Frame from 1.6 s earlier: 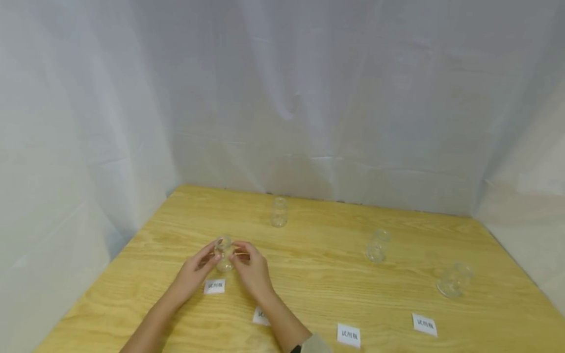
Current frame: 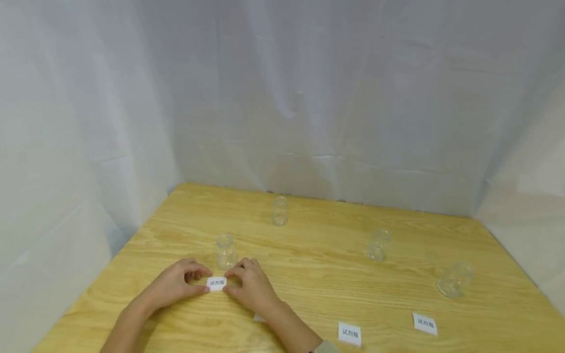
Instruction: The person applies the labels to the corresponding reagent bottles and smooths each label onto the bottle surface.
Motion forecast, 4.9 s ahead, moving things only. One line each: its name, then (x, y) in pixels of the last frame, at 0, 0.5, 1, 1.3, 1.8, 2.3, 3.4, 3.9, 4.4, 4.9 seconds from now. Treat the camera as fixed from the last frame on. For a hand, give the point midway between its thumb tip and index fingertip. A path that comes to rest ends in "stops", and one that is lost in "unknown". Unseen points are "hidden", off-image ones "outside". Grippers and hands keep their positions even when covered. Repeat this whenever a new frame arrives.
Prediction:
white printed adhesive label: (216, 283) (217, 284) (217, 284) (217, 284) (219, 283) (226, 281) (228, 283) (224, 280) stops
left hand: (207, 280) (208, 279) (209, 279) (208, 279) (209, 278) (213, 274) stops
right hand: (219, 279) (220, 280) (220, 282) (220, 280) (222, 276) (228, 268) (229, 268) (218, 277) (218, 278) (223, 274)

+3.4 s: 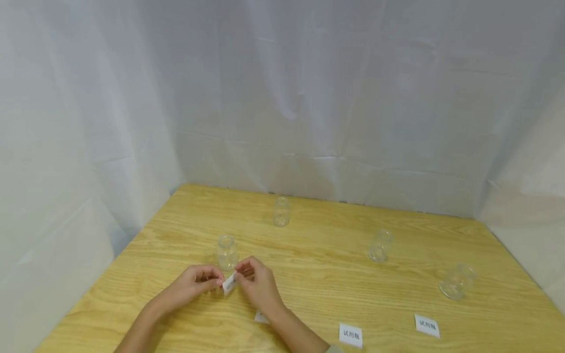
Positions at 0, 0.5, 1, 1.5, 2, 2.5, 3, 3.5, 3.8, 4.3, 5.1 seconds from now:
blank white label backing paper: hidden hidden hidden hidden (220, 278) (215, 277) (203, 275) (203, 275) (200, 276) stops
left hand: (218, 278) (218, 276) (219, 276) (218, 275) (213, 272) (205, 269) (192, 267) (189, 268) (188, 267) stops
right hand: (230, 269) (219, 277) (219, 278) (224, 274) (228, 271) (229, 269) stops

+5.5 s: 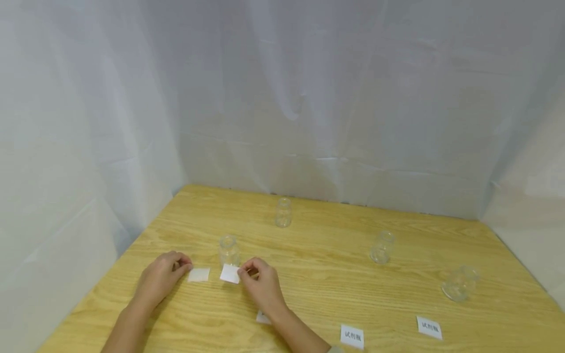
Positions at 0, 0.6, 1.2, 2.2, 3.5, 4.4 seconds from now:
left hand: (188, 263) (223, 267) (231, 271) (224, 262) (218, 266) (216, 262)

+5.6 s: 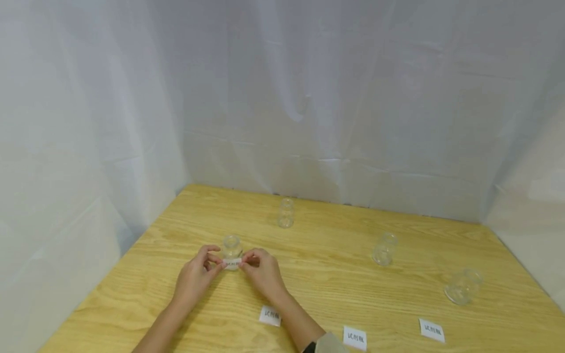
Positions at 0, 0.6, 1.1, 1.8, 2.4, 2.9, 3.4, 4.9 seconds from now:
right hand: (236, 260) (236, 259) (235, 259) (235, 259) (233, 251) (228, 250) (234, 249) (234, 252)

